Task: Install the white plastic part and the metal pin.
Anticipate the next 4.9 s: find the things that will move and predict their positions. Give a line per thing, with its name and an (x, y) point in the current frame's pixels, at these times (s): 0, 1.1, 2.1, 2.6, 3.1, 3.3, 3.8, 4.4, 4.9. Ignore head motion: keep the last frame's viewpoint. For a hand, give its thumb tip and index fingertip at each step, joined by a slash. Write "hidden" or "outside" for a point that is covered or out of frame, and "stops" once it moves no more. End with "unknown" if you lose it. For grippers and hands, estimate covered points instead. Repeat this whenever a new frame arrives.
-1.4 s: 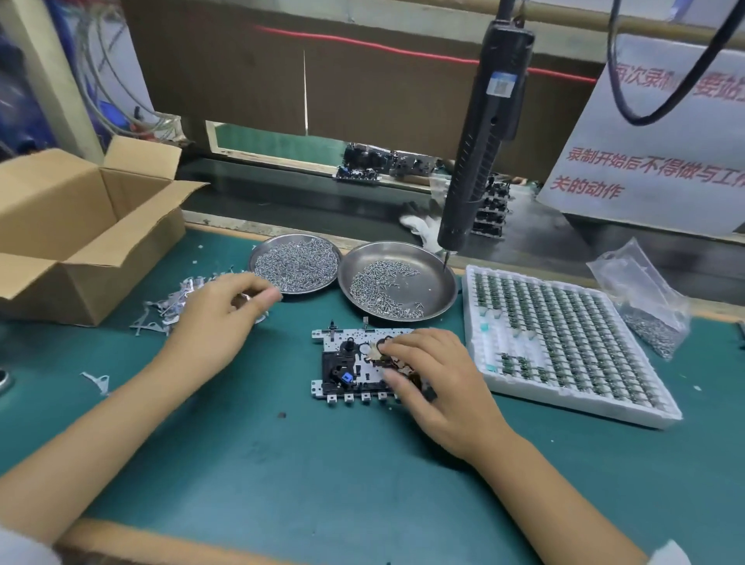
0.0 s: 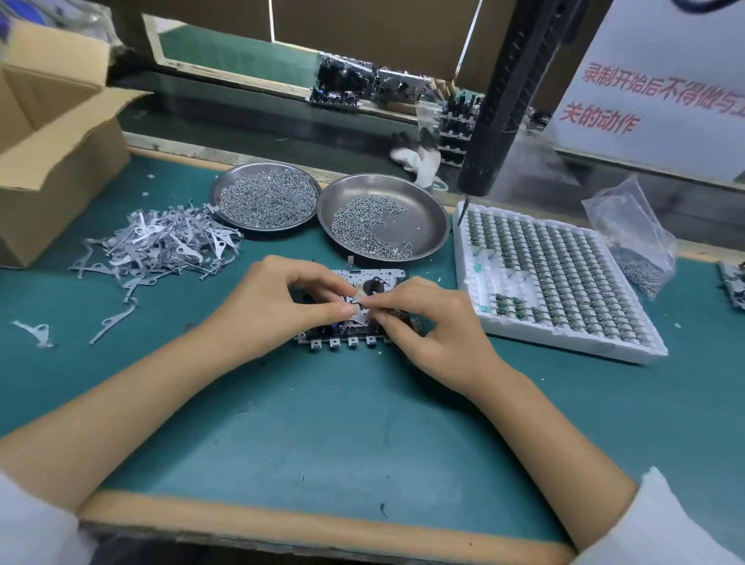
white lever part: (360, 309) (375, 304) (381, 305) (387, 307) stops
small metal pin: hidden hidden hidden hidden (342, 221) (365, 228) (390, 248) (397, 261) (401, 254)
left hand: (357, 310)/(359, 294) (365, 318)/(365, 291) (278, 192)/(281, 191) (283, 188)/(285, 183) (346, 229)/(344, 214) (368, 238)/(364, 221) (388, 262)/(390, 234) (395, 273)/(398, 238) (395, 263)/(407, 246)
right hand: (380, 311)/(362, 296) (387, 295)/(379, 300) (388, 291)/(379, 297) (395, 233)/(377, 213) (392, 231)/(384, 216) (384, 243)/(390, 227) (395, 262)/(391, 246) (399, 273)/(395, 254) (479, 242)/(475, 232)

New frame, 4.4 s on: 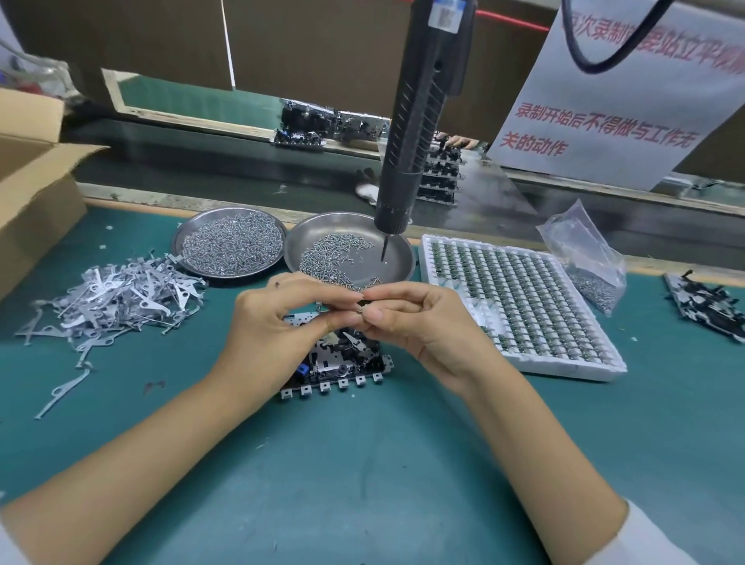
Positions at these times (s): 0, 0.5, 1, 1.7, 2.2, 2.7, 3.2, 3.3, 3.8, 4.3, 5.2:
small green and silver component: hidden hidden (477, 291) (370, 296) (361, 298) (362, 296) (355, 298) (352, 300) (323, 338) (319, 361) (332, 363)
small metal pin: (362, 305) (365, 298) (349, 283) (359, 294) (356, 297) (357, 296) (349, 293) (346, 293) hidden hidden hidden
left hand: (360, 317)/(361, 283) (360, 307)/(370, 290) (348, 295)/(351, 278) (354, 304)/(360, 286) (356, 304)/(364, 290) (355, 305)/(362, 290) (358, 307)/(358, 279) (358, 310)/(358, 280) (316, 329)/(327, 305) (302, 312)/(320, 310) (333, 376)/(338, 349)
right hand: (364, 317)/(360, 298) (442, 277)/(437, 268) (509, 295)/(474, 278) (377, 307)/(374, 297) (364, 306)/(358, 288) (365, 303)/(361, 286) (362, 307)/(356, 287) (360, 310)/(353, 294) (341, 352)/(332, 338) (331, 372)/(325, 365) (363, 322)/(346, 313)

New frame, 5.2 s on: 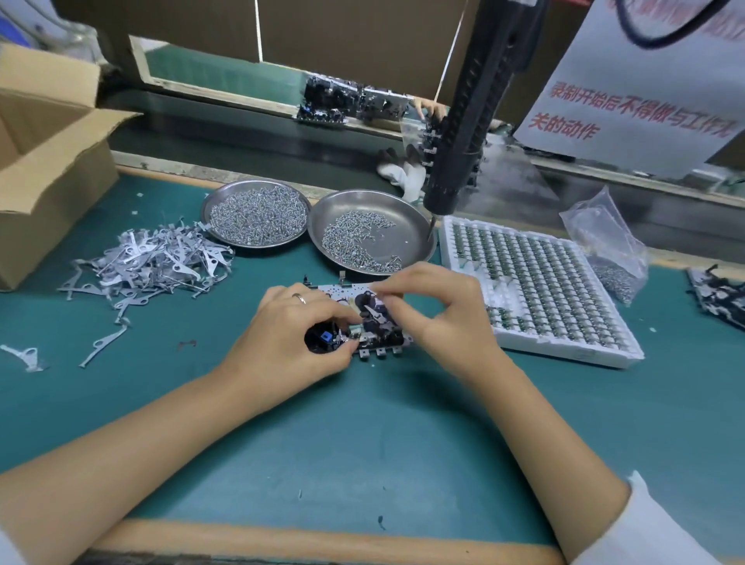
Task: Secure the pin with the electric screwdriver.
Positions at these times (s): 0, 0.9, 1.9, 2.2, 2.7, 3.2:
black electric screwdriver: (480, 82) (458, 138) (446, 154) stops
right hand: (387, 294)/(372, 284) (381, 192)/(414, 177) (368, 210)/(405, 201) (367, 212)/(403, 197) (365, 216)/(397, 203) (380, 216)/(410, 198)

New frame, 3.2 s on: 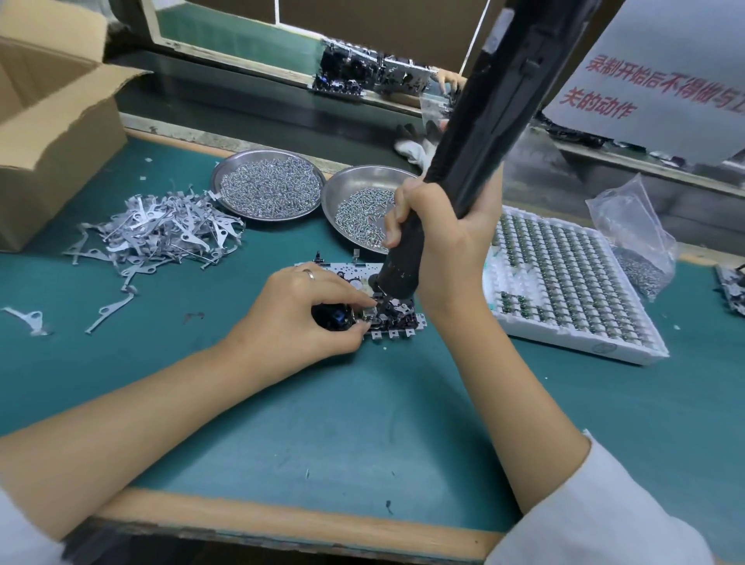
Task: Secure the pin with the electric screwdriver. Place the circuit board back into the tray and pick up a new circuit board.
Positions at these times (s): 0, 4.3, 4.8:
black and silver circuit board mechanism: (360, 302) outside hidden
black and silver circuit board mechanism: hidden (534, 131) (518, 104)
black electric screwdriver: (483, 122) (548, 35) (548, 35)
right hand: (403, 190)/(438, 170) (401, 266)/(407, 222) (399, 266)/(402, 223)

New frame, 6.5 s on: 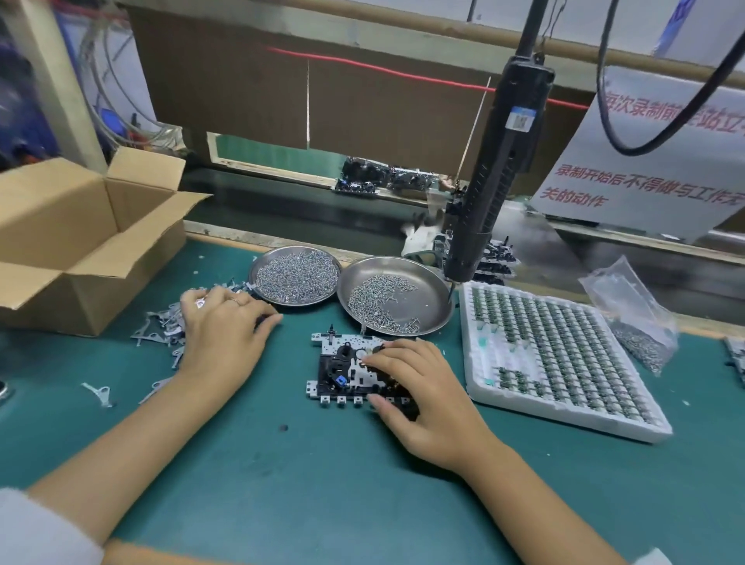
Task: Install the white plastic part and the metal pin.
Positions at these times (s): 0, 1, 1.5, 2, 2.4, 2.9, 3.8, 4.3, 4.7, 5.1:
white lever part: hidden (373, 359) (367, 367) (366, 376) (385, 365) (391, 366) stops
left hand: (277, 314)/(272, 318) (365, 356)/(376, 348) (370, 370)/(372, 349) (361, 373)/(367, 349) (370, 373)/(373, 350) (308, 280)/(310, 278) (303, 269)/(305, 269) (330, 311)/(337, 307) (352, 322)/(350, 310) (361, 329)/(359, 316)
right hand: (369, 391)/(363, 356) (386, 356)/(378, 345) (385, 370)/(370, 359) (375, 384)/(369, 370) (396, 357)/(384, 351) (403, 351)/(390, 343) (404, 351)/(391, 342) (403, 317)/(397, 315) (409, 315)/(400, 319) (401, 303)/(403, 321)

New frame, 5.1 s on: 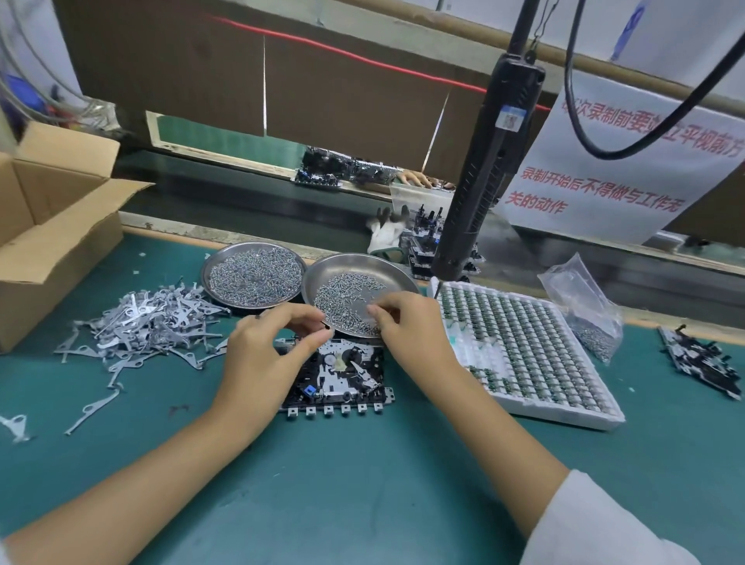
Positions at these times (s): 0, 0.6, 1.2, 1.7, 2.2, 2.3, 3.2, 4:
small green and silver component: hidden hidden hidden hidden hidden (480, 332) (424, 331) (360, 346)
small metal pin: (329, 327) (343, 331) (342, 331) (344, 339) (339, 321) (339, 322) (353, 338) (356, 346)
left hand: (331, 333)/(328, 320) (347, 341)/(339, 319) (346, 337)/(339, 316) (353, 337)/(346, 316) (335, 328)/(341, 314) (336, 328)/(341, 315) (354, 348)/(359, 326) (357, 354)/(360, 339)
right hand: (371, 304)/(373, 321) (350, 326)/(343, 329) (349, 328)/(336, 326) (349, 343)/(330, 333) (497, 326)/(479, 315) (499, 337)/(476, 325) (427, 344)/(428, 338) (366, 351)/(359, 334)

